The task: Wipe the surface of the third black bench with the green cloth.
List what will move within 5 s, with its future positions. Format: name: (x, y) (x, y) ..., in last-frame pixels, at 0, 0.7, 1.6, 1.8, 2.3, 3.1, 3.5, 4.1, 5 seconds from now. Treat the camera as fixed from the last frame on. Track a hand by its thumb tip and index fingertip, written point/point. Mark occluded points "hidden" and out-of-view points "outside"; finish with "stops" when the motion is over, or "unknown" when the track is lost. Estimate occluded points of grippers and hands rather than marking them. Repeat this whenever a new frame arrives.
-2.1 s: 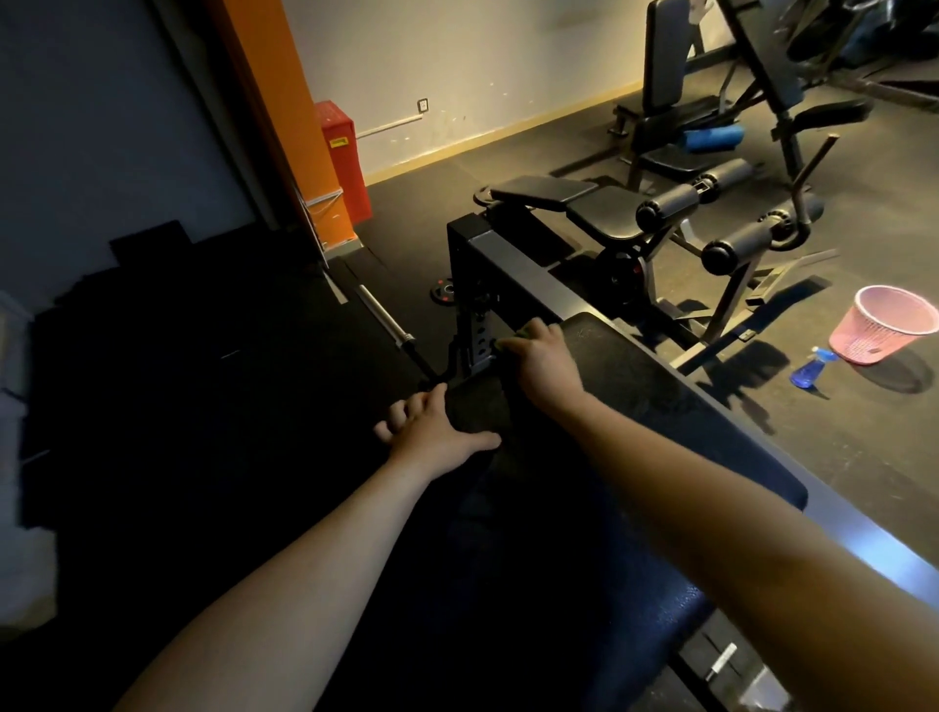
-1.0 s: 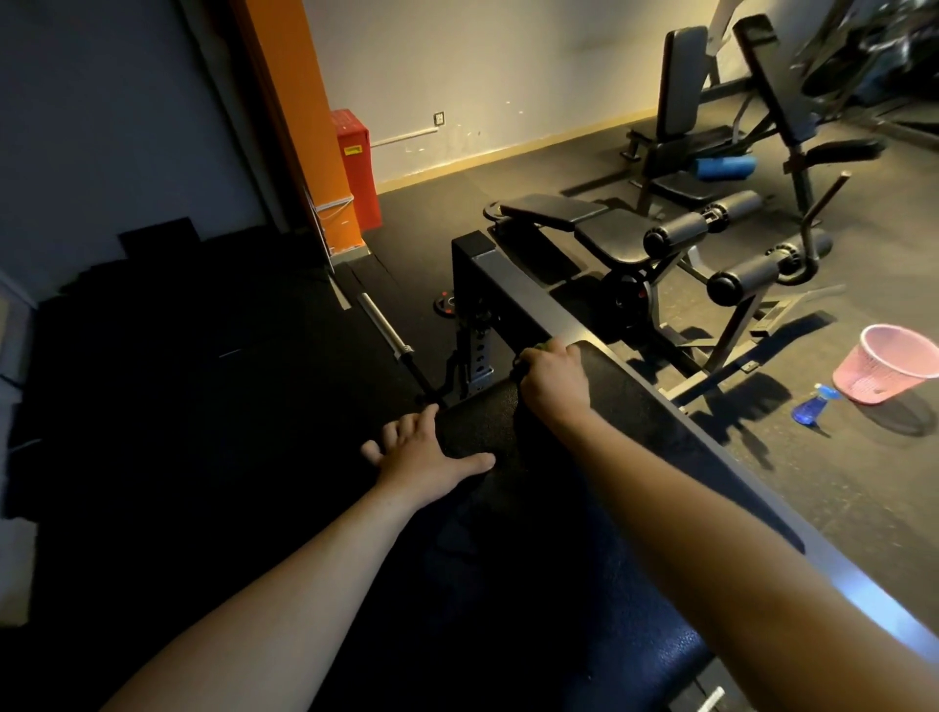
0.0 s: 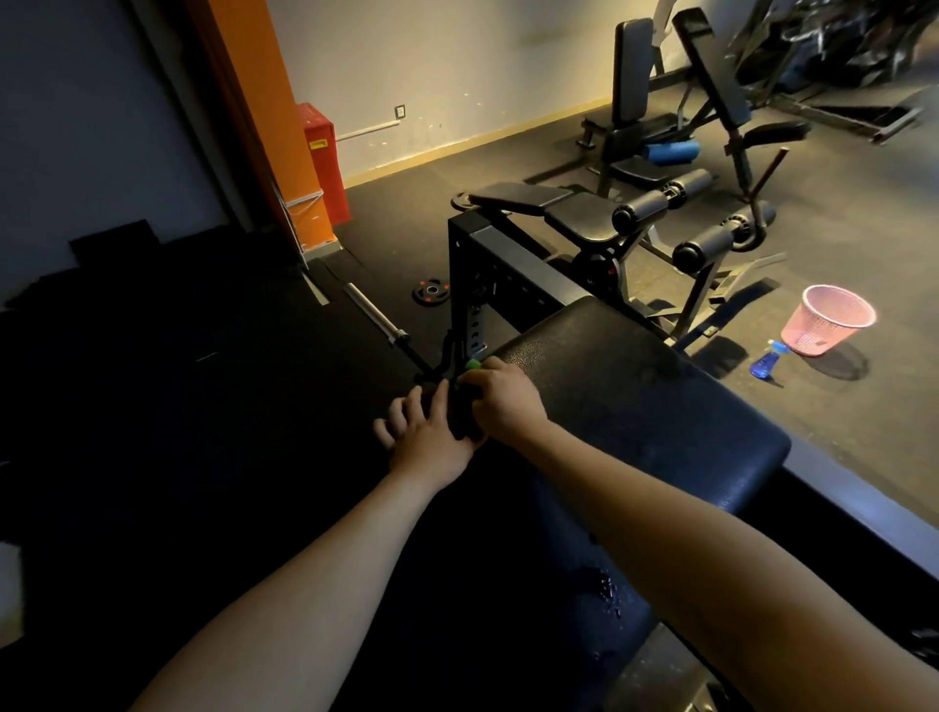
green cloth with black edging: (468, 379) (461, 385) (434, 377) (465, 391) (467, 383) (469, 409) (567, 462) (601, 451) (623, 460)
left hand: (475, 428)/(444, 380) (467, 444)/(435, 378) (431, 392)/(434, 354) (468, 411)/(476, 378) (462, 391)/(469, 359) (462, 421)/(462, 385) (577, 497)/(593, 467) (607, 489)/(626, 460) (597, 480)/(623, 453)
right hand: (477, 394)/(458, 376) (472, 409)/(449, 395) (543, 445)/(545, 412) (542, 439)/(546, 410) (542, 440)/(547, 406) (613, 481)/(613, 444) (624, 507)/(615, 459) (640, 493)/(618, 472) (682, 503)/(678, 463)

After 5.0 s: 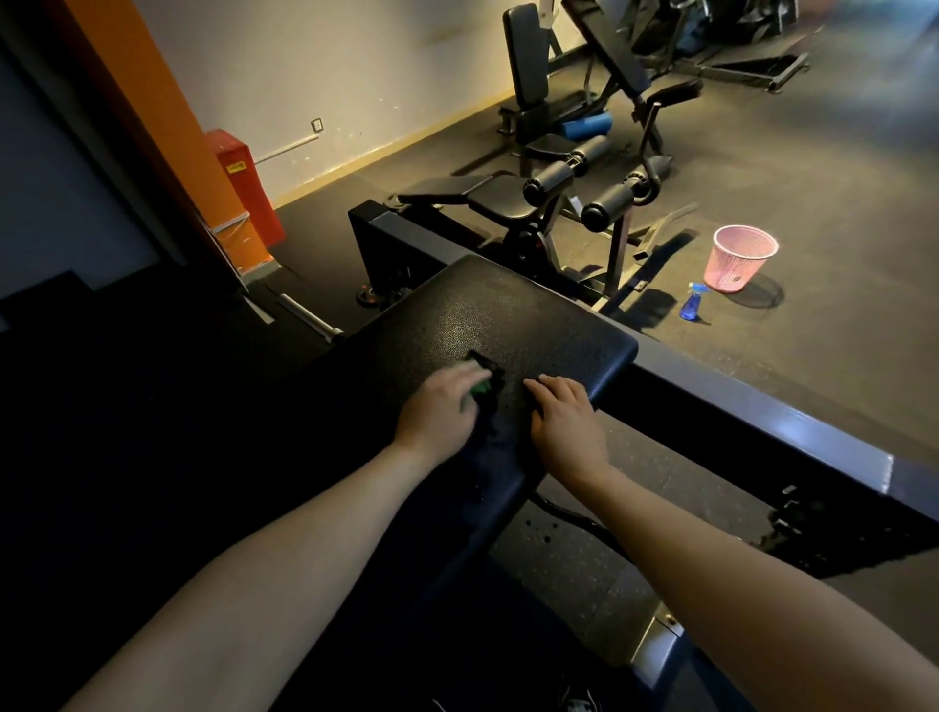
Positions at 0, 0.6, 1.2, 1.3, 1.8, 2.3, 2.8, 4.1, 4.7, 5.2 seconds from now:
green cloth with black edging: (483, 377) (525, 399) (539, 393) (555, 406) (603, 392) (599, 369) (618, 340) (553, 422) (554, 459) (524, 479)
left hand: (462, 398)/(483, 372) (522, 435)/(539, 410) (544, 425)/(554, 397) (561, 444)/(574, 420) (609, 409)/(599, 359) (571, 433)/(557, 377) (572, 433)/(555, 379) (513, 507)/(485, 439) (485, 545)/(464, 474) (493, 542)/(470, 469)
right hand: (534, 403)/(532, 372) (554, 410)/(546, 385) (579, 419)/(570, 391) (580, 422)/(568, 395) (612, 394)/(612, 365) (601, 387)/(595, 372) (632, 357)/(616, 335) (551, 459)/(538, 436) (563, 484)/(564, 444) (524, 532)/(507, 505)

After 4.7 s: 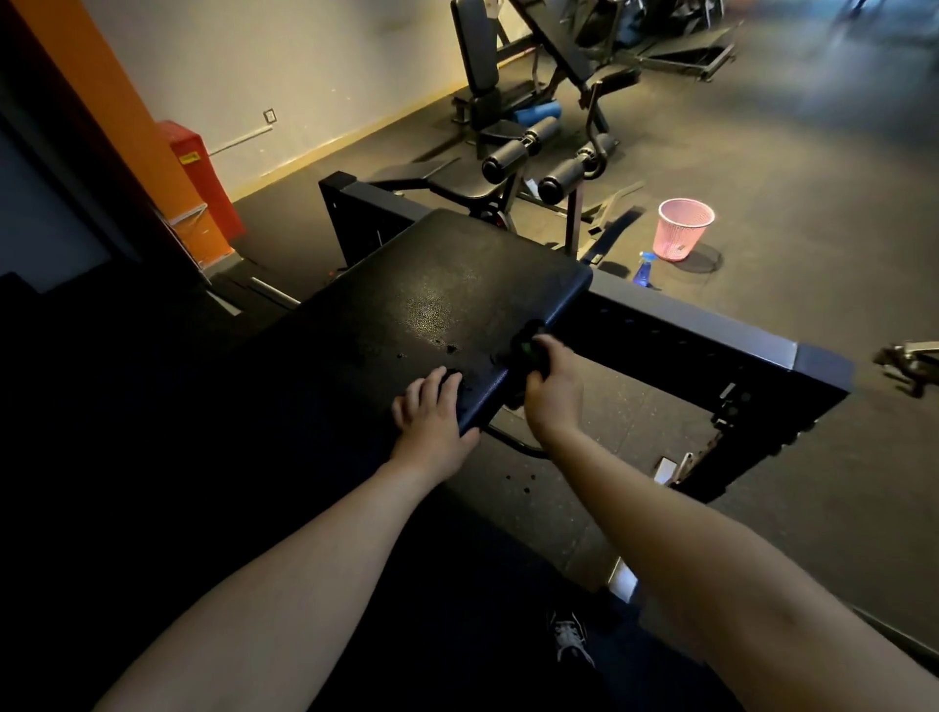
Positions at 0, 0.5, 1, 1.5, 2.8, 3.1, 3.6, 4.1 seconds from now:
green cloth with black edging: (528, 352) (505, 369) (556, 313) (501, 391) (514, 345) (498, 393) (488, 402) (486, 345)
left hand: (476, 425)/(454, 371) (483, 423)/(459, 367) (502, 401)/(487, 348) (481, 414)/(442, 355) (465, 424)/(416, 374) (463, 423)/(415, 374) (467, 424)/(418, 375) (449, 410)/(389, 371)
right hand: (537, 371)/(536, 339) (508, 412)/(492, 390) (542, 331)/(532, 316) (502, 401)/(499, 385) (500, 372)/(490, 354) (487, 413)/(480, 406) (489, 417)/(479, 409) (459, 379)/(448, 361)

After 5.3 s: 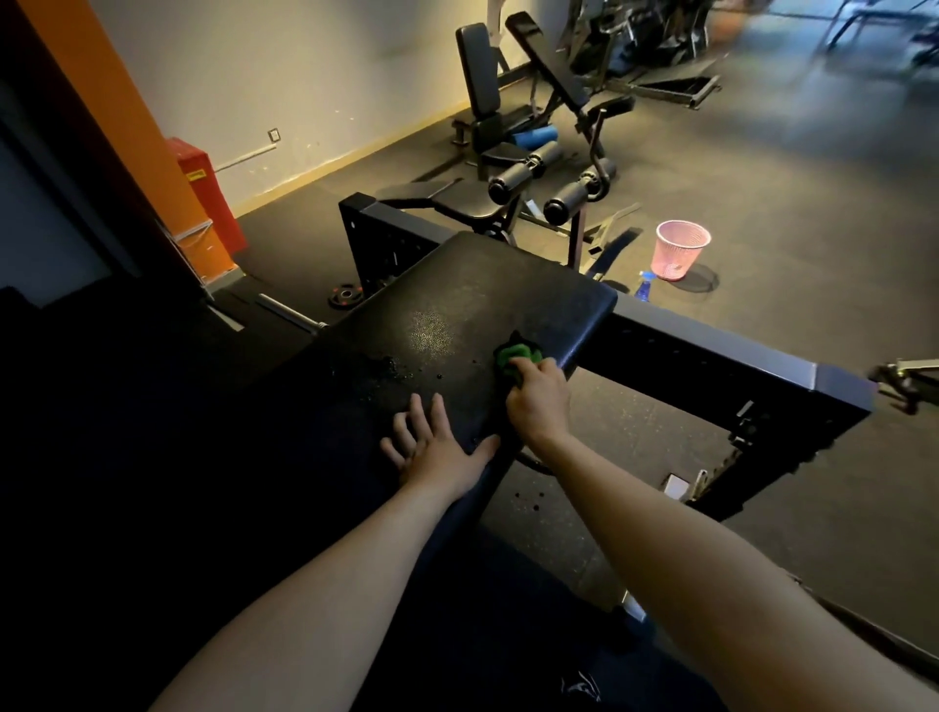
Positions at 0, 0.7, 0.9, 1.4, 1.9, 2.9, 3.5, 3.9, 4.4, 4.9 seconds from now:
green cloth with black edging: (518, 357) (550, 325) (535, 324) (509, 333) (430, 358) (426, 344) (516, 353) (547, 387) (385, 344) (344, 321)
left hand: (493, 433)/(432, 393) (475, 409)/(417, 370) (472, 409)/(405, 373) (470, 411)/(407, 374) (442, 429)/(408, 373) (426, 416)/(395, 363) (444, 411)/(428, 373) (442, 412)/(428, 373) (417, 388)/(410, 337) (344, 338)/(345, 322)
right hand: (515, 385)/(513, 358) (557, 347)/(545, 326) (530, 352)/(524, 340) (515, 360)/(503, 334) (425, 391)/(413, 369) (417, 379)/(412, 354) (499, 384)/(503, 353) (539, 408)/(535, 396) (416, 352)/(397, 355) (432, 358)/(436, 338)

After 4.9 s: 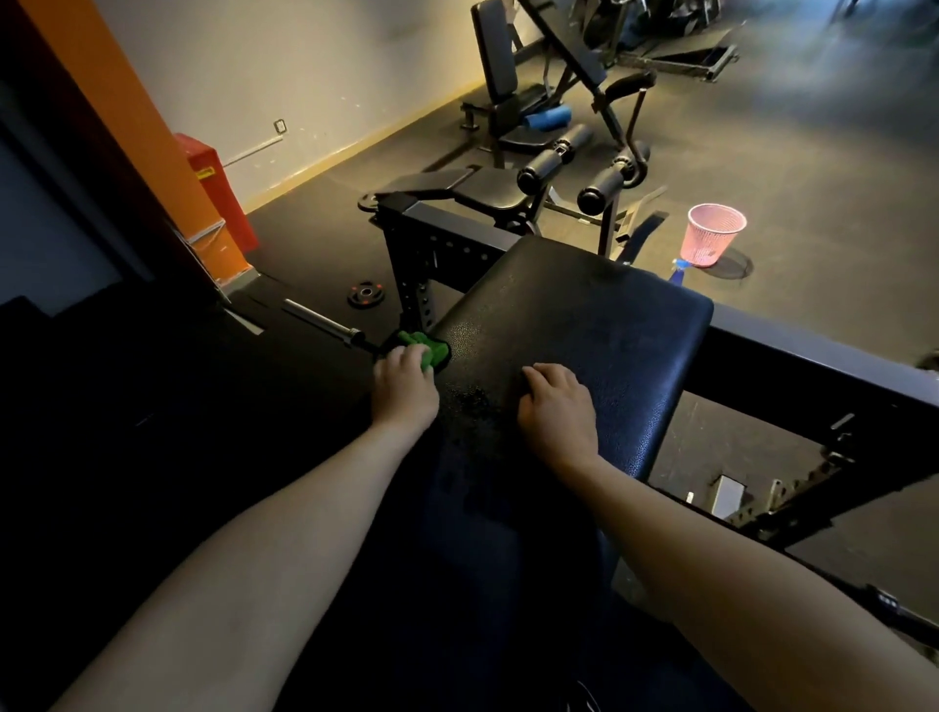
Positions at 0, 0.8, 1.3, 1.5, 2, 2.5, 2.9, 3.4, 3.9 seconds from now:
green cloth with black edging: (423, 349) (432, 344) (469, 353) (436, 330) (504, 370) (496, 367) (448, 358) (514, 405) (510, 394)
left hand: (425, 370)/(422, 350) (429, 370)/(430, 337) (441, 379)/(461, 345) (429, 348)/(430, 318) (493, 393)/(514, 369) (474, 378)/(491, 355) (431, 375)/(440, 349) (508, 431)/(522, 403) (515, 417)/(523, 392)
right hand: (530, 392)/(529, 367) (527, 392)/(527, 365) (528, 395)/(527, 368) (528, 393)/(528, 365) (530, 396)/(525, 373) (527, 392)/(525, 365) (527, 393)/(526, 365) (595, 434)/(596, 407) (606, 449)/(602, 413)

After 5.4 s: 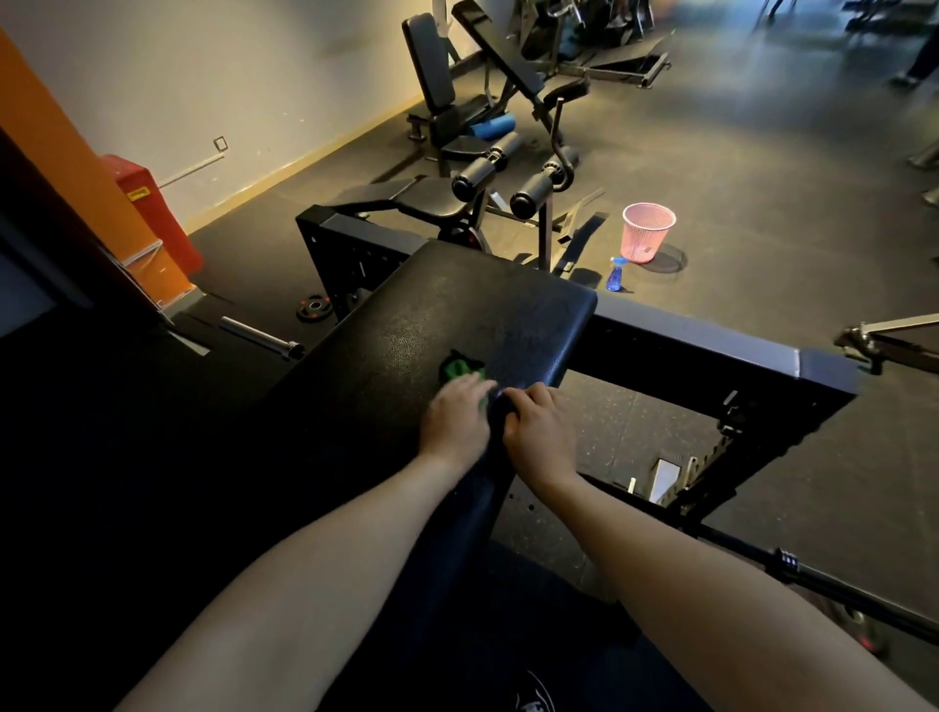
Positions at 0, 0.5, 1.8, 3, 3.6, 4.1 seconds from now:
green cloth with black edging: (461, 370) (445, 373) (505, 325) (470, 418) (443, 477) (388, 426)
left hand: (476, 393)/(487, 374) (436, 384)/(437, 362) (493, 394)/(468, 362) (492, 528)/(423, 442) (473, 543)/(400, 459) (465, 547)/(364, 469)
right hand: (513, 407)/(506, 393) (518, 407)/(510, 396) (515, 354)/(500, 330) (488, 461)/(470, 428) (456, 497)/(441, 471) (405, 457)/(390, 422)

